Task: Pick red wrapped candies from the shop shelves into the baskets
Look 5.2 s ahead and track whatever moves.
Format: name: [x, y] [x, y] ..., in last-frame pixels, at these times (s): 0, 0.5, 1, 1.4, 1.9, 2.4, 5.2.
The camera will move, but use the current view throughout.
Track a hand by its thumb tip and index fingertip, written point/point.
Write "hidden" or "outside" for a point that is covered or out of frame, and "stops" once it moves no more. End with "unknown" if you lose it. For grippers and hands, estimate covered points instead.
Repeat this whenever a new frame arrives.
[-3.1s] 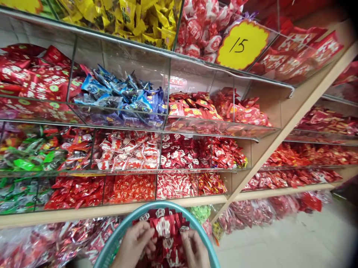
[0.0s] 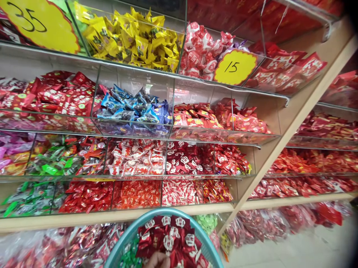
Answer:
small red and white candy: hidden hidden outside [162, 239] hidden hidden hidden

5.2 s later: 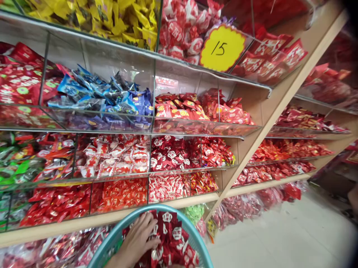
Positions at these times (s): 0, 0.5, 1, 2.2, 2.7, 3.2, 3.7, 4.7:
dark red candy packet with white emblem: hidden hidden [161, 156] hidden outside [190, 246] [192, 243] hidden

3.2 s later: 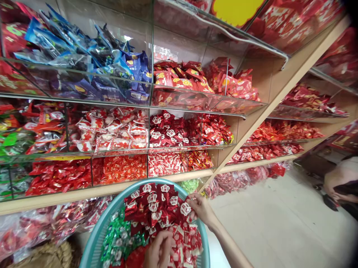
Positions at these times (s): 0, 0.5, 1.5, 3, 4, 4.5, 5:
dark red candy packet with white emblem: [185, 209] [187, 207] hidden [178, 206] stops
dark red candy packet with white emblem: hidden hidden hidden [185, 138] [190, 217] [178, 203] [153, 194]
left hand: [171, 235]/[175, 233] [176, 209]/[179, 210] [184, 216]/[183, 211] [170, 193]/[178, 188] [169, 221]/[171, 211] [103, 227]/[103, 219] [108, 220]/[109, 213]
right hand: [187, 199]/[188, 201] [189, 196]/[188, 200] [188, 191]/[187, 192] [190, 149]/[186, 145] [197, 219]/[194, 217] [180, 195]/[181, 197] [156, 186]/[156, 184]

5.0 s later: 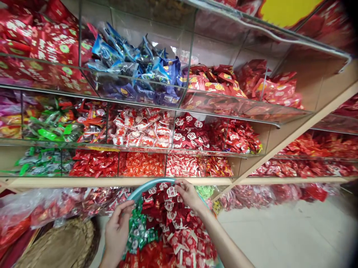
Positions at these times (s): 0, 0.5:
dark red candy packet with white emblem: [172, 192] [140, 220]
left hand: [132, 207]/[131, 201] [140, 226]/[142, 207]
right hand: [175, 184]/[175, 183] [159, 217]/[161, 193]

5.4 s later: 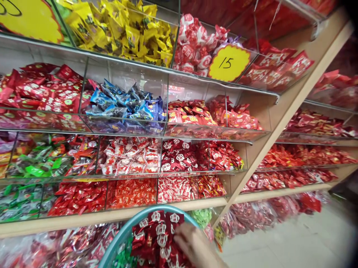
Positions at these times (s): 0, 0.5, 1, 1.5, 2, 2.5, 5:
dark red candy packet with white emblem: hidden [185, 153] [187, 158] [174, 238] [166, 253] outside outside
right hand: [178, 238]/[176, 240] [185, 154]/[186, 154] [195, 154]/[196, 156] [184, 233]/[185, 240] [174, 242]/[179, 257] [179, 265]/outside [187, 164]/[191, 167]

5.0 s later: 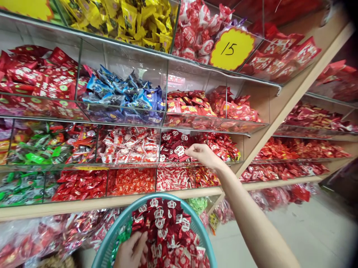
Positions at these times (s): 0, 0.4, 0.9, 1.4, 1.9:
dark red candy packet with white emblem: [180, 151] [167, 209] [160, 209] [159, 214] [136, 217]
left hand: [150, 232]/[148, 246] [159, 199]/[160, 198] [153, 203]/[154, 203] [153, 209]/[153, 210] [129, 219]/[128, 216]
right hand: [184, 153]/[188, 157] [177, 206]/[179, 208] [169, 219]/[168, 227] [173, 221]/[168, 229] [212, 213]/[213, 230]

